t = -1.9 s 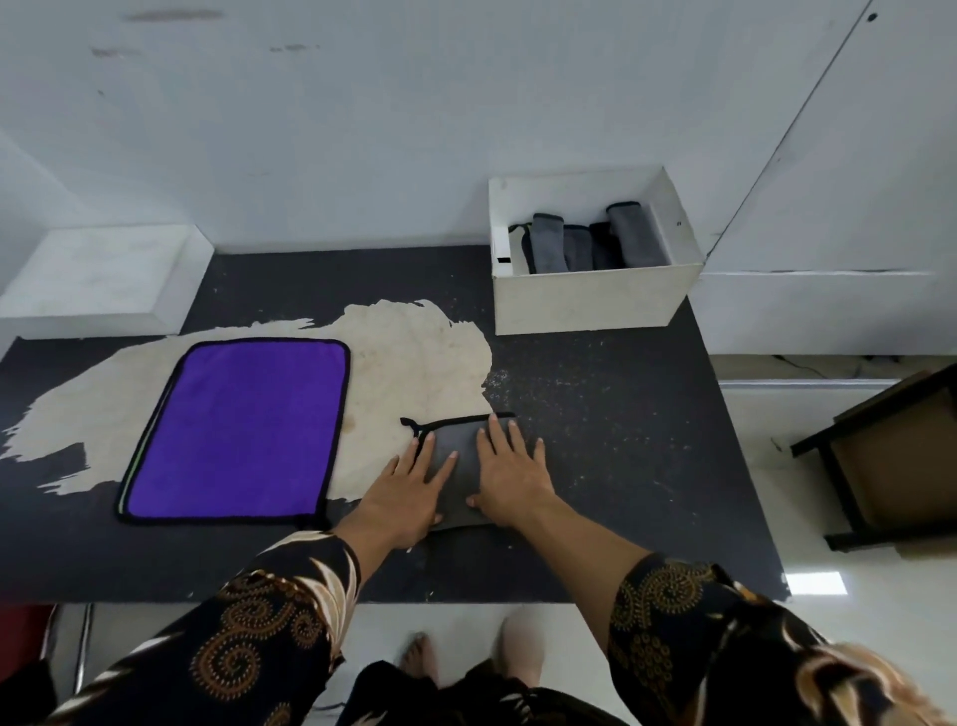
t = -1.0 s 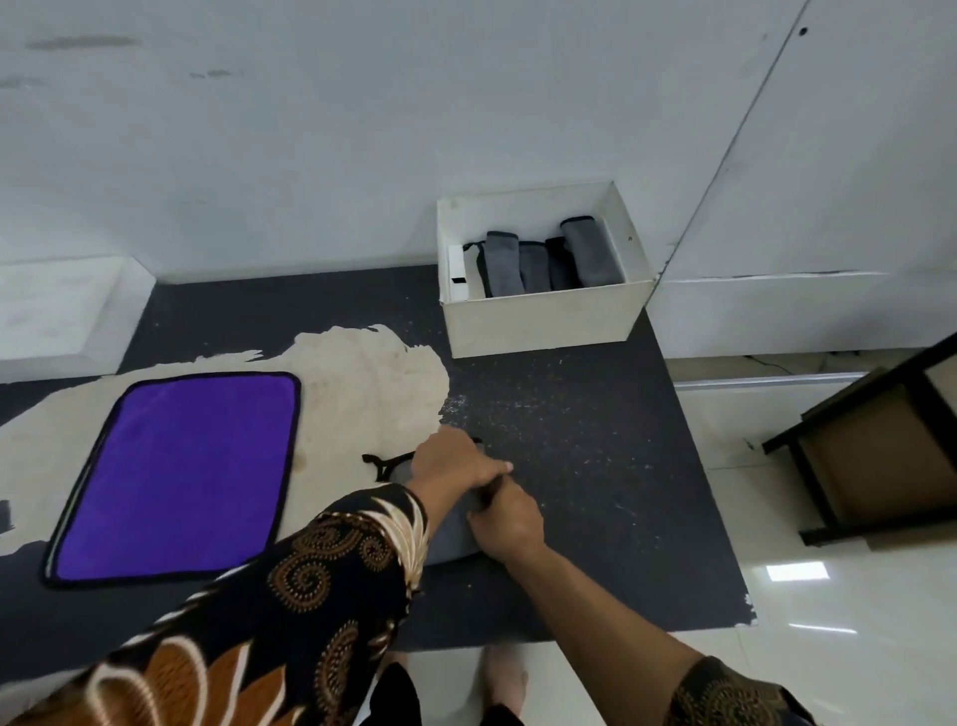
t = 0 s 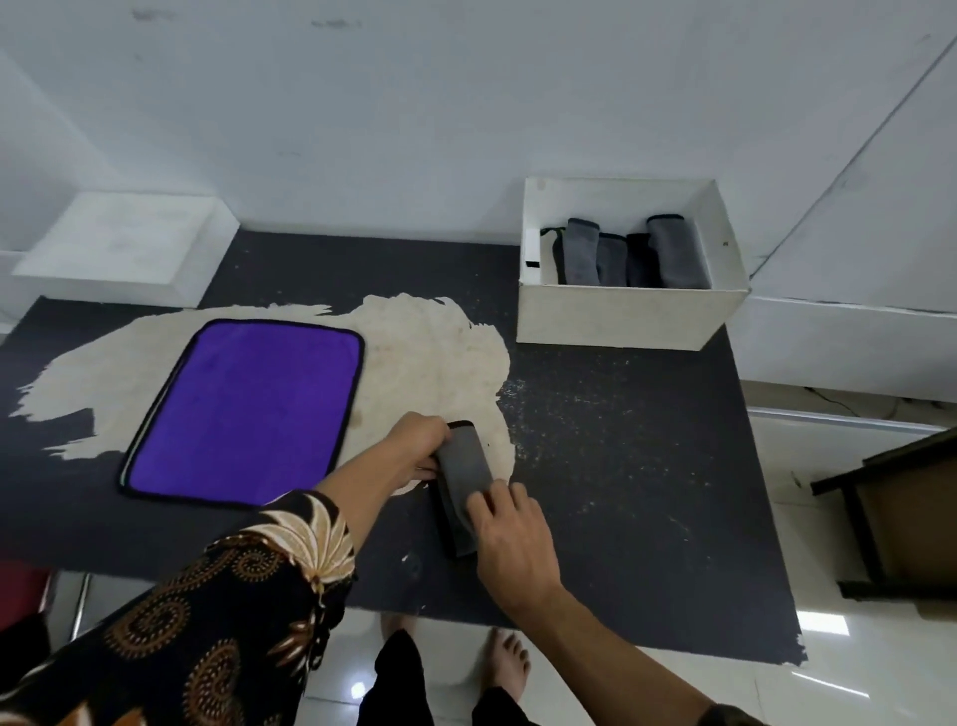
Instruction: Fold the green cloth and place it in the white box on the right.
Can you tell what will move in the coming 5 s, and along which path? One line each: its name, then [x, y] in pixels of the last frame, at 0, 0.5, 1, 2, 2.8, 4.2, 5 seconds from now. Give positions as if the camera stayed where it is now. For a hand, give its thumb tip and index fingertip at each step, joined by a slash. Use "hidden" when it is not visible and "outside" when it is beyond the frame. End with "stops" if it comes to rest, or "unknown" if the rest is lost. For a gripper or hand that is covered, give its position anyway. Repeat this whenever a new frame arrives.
folded gray cloth with black trim: [464, 479] [460, 487] [462, 491] [505, 340] [580, 229] [540, 253] [546, 241]
left hand: [447, 438]/[445, 440] [424, 456]/[432, 462] [429, 470]/[407, 451] [470, 309]/[488, 315] [501, 254]/[487, 227] [468, 310]/[451, 289] [394, 347]/[382, 319]
right hand: [491, 539]/[479, 522] [460, 567]/[458, 540] [478, 497]/[490, 476] [488, 328]/[493, 329] [580, 211]/[588, 202] [558, 254]/[570, 239] [469, 319]/[477, 306]

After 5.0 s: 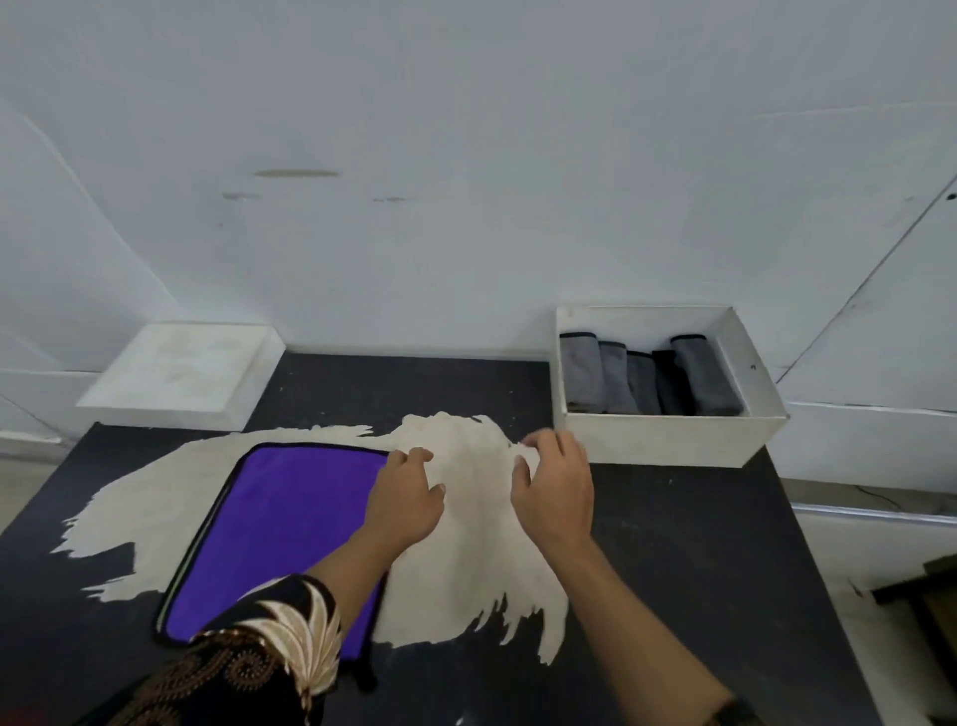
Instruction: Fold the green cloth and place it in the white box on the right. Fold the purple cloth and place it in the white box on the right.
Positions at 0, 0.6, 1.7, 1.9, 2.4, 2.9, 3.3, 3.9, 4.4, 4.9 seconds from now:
purple cloth with gray back: [281, 531] [298, 544] [288, 511] [287, 512] [322, 499] [440, 434] [504, 520] [523, 576] [523, 575] [526, 587]
left hand: [440, 481]/[427, 451] [188, 630]/[176, 607] [168, 525]/[154, 534] [191, 499]/[175, 522] [208, 482]/[223, 474] [306, 404]/[308, 394] [387, 515]/[406, 476] [418, 669]/[421, 635] [400, 711]/[429, 656] [401, 724]/[418, 677]
right hand: [516, 456]/[523, 443] [329, 635]/[348, 606] [343, 560]/[336, 537] [339, 510]/[340, 511] [385, 520]/[369, 478] [526, 448]/[514, 407] [614, 568]/[608, 523] [632, 669]/[644, 644] [601, 721]/[594, 669] [614, 722]/[613, 692]

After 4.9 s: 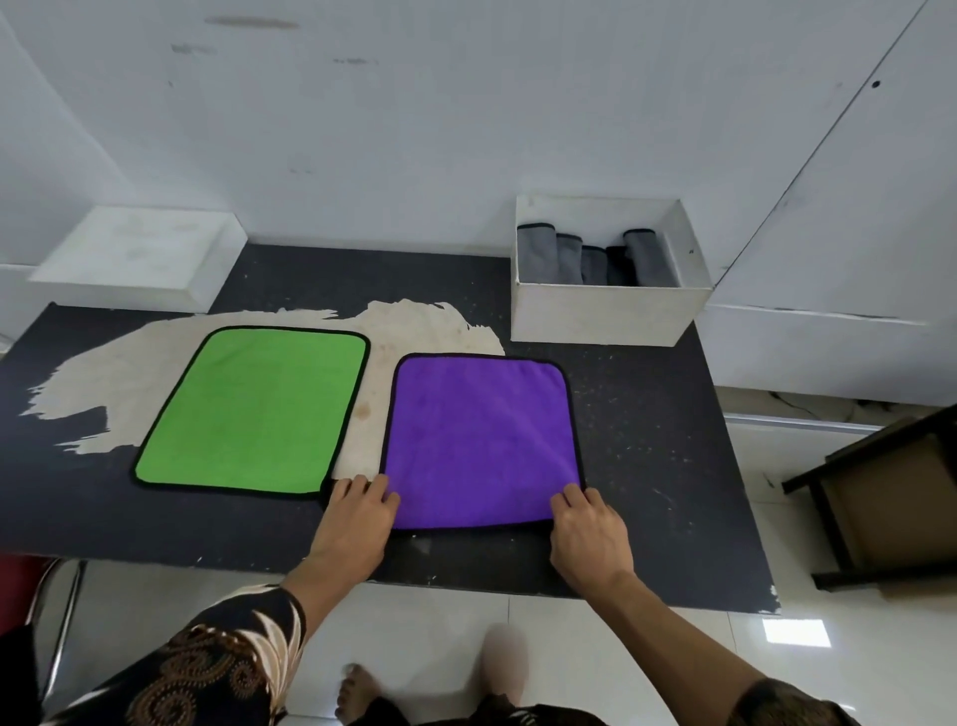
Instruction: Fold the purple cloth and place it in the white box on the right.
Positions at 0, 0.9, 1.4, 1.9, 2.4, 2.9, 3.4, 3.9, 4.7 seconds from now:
purple cloth with gray back: [481, 440] [494, 461] [492, 464] [494, 435] [493, 422] [492, 415] [494, 416] [501, 428] [504, 435]
left hand: [370, 533]/[385, 502] [389, 550]/[401, 542] [394, 526]/[397, 530] [412, 410]/[415, 414] [408, 388]/[409, 394] [410, 383]/[394, 384] [413, 420]/[393, 427] [471, 437]/[453, 396] [437, 448]/[422, 412]
right hand: [549, 525]/[550, 507] [578, 578]/[573, 566] [579, 542]/[572, 533] [582, 416]/[584, 422] [577, 393]/[579, 395] [573, 380]/[592, 366] [572, 423]/[594, 431] [517, 439]/[540, 403] [582, 446]/[623, 427]

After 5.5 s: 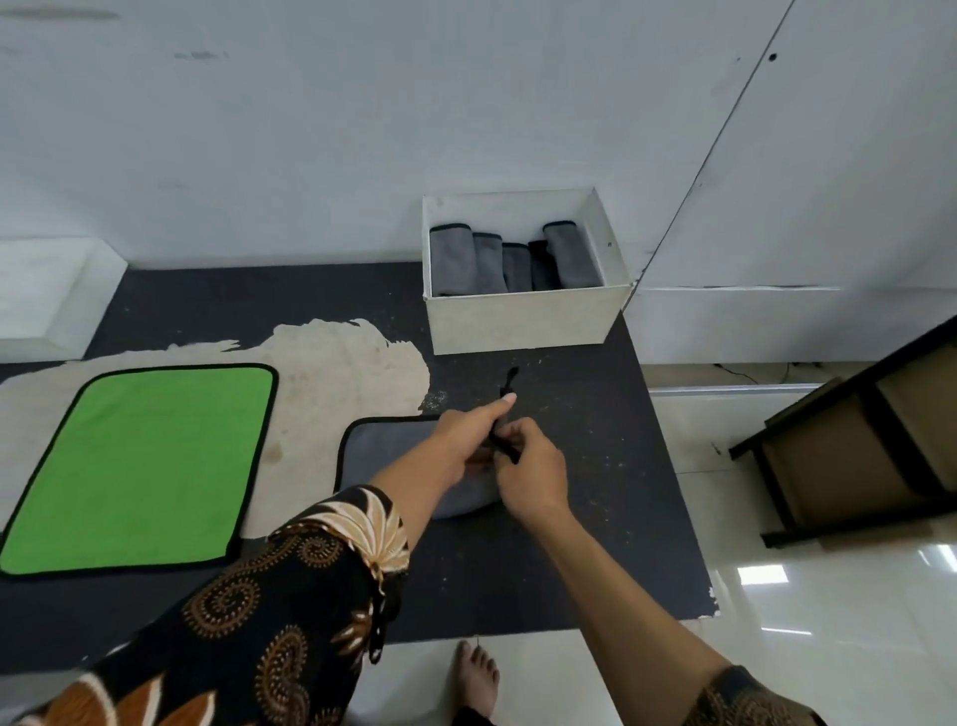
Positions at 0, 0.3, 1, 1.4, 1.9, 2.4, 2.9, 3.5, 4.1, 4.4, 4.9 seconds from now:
purple cloth with gray back: [449, 479] [413, 460] [380, 467] [381, 467] [384, 464] [378, 464] [391, 471] [403, 472] [374, 468] stops
left hand: [521, 404]/[505, 428] [421, 434]/[420, 434] [349, 457]/[348, 461] [347, 455]/[344, 442] [381, 452]/[367, 405] [384, 472]/[353, 426] [356, 491]/[336, 479] [413, 425]/[407, 452] [368, 442]/[373, 453] [365, 444]/[356, 468] [360, 453]/[353, 455]
right hand: [502, 453]/[498, 435] [416, 486]/[425, 458] [423, 518]/[424, 487] [423, 518]/[419, 496] [401, 473]/[404, 446] [390, 481]/[406, 430] [436, 490]/[447, 489] [440, 482]/[444, 461] [404, 527]/[392, 511] [402, 541]/[384, 517] [375, 502]/[378, 494]

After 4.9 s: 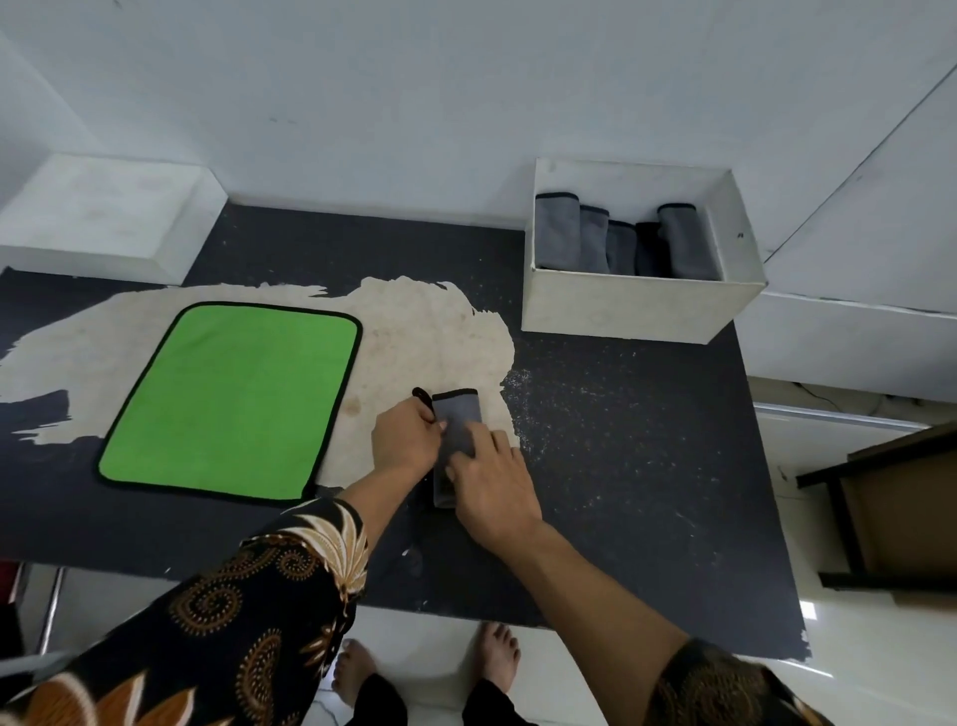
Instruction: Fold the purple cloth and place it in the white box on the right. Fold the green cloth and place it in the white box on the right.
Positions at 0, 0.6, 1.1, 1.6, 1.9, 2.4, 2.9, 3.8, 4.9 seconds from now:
purple cloth with gray back: [456, 440] [463, 456] [483, 367] [558, 300] [618, 224] [648, 233] [634, 253] [640, 245] [640, 245]
green cloth with gray back: [233, 401] [233, 401] [233, 401] [233, 401] [233, 401] [233, 401] [233, 401] [233, 401] [269, 396]
left hand: [441, 421]/[433, 421] [435, 465]/[438, 430] [453, 355]/[471, 342] [529, 272]/[545, 245] [591, 197]/[589, 179] [630, 246]/[628, 240] [620, 271]/[612, 260] [455, 302]/[456, 257] [113, 512]/[149, 468]
right hand: [456, 474]/[458, 466] [452, 446]/[482, 438] [455, 331]/[476, 339] [576, 234]/[578, 255] [612, 206]/[622, 201] [663, 205]/[676, 196] [654, 242]/[656, 218] [498, 284]/[516, 259] [279, 504]/[270, 471]

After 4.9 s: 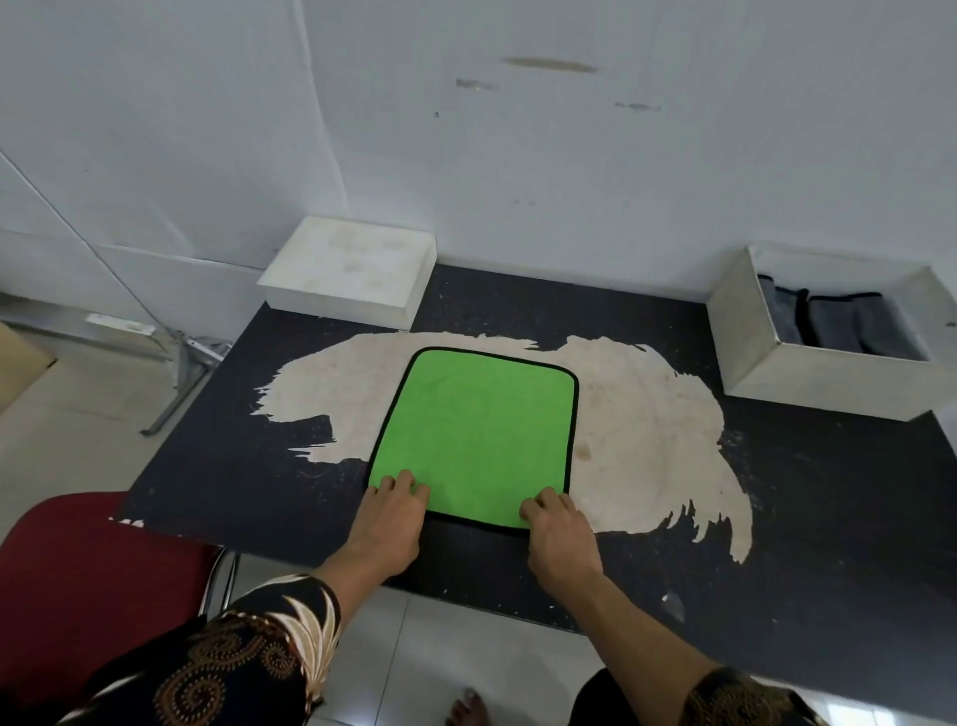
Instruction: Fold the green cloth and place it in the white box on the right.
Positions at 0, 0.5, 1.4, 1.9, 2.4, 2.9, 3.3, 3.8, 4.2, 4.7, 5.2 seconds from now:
green cloth with gray back: [476, 436] [475, 432] [491, 455] [493, 447] [543, 341] [525, 440] [527, 439] [534, 418] [530, 415] [527, 414] [538, 419]
left hand: [398, 530]/[419, 492] [391, 535]/[411, 485] [388, 536]/[406, 503] [392, 494]/[406, 488] [450, 298]/[472, 299] [434, 488]/[446, 481] [427, 494]/[434, 486] [454, 387]/[454, 393] [461, 351]/[458, 361] [466, 370]/[444, 359] [465, 396]/[457, 410]
right hand: [544, 538]/[527, 506] [542, 527]/[541, 520] [564, 546]/[569, 540] [556, 515]/[568, 516] [677, 357]/[669, 331] [630, 537]/[623, 510] [624, 545]/[623, 530] [636, 429]/[639, 428] [632, 377]/[635, 379] [616, 380]/[644, 372] [634, 423]/[638, 437]

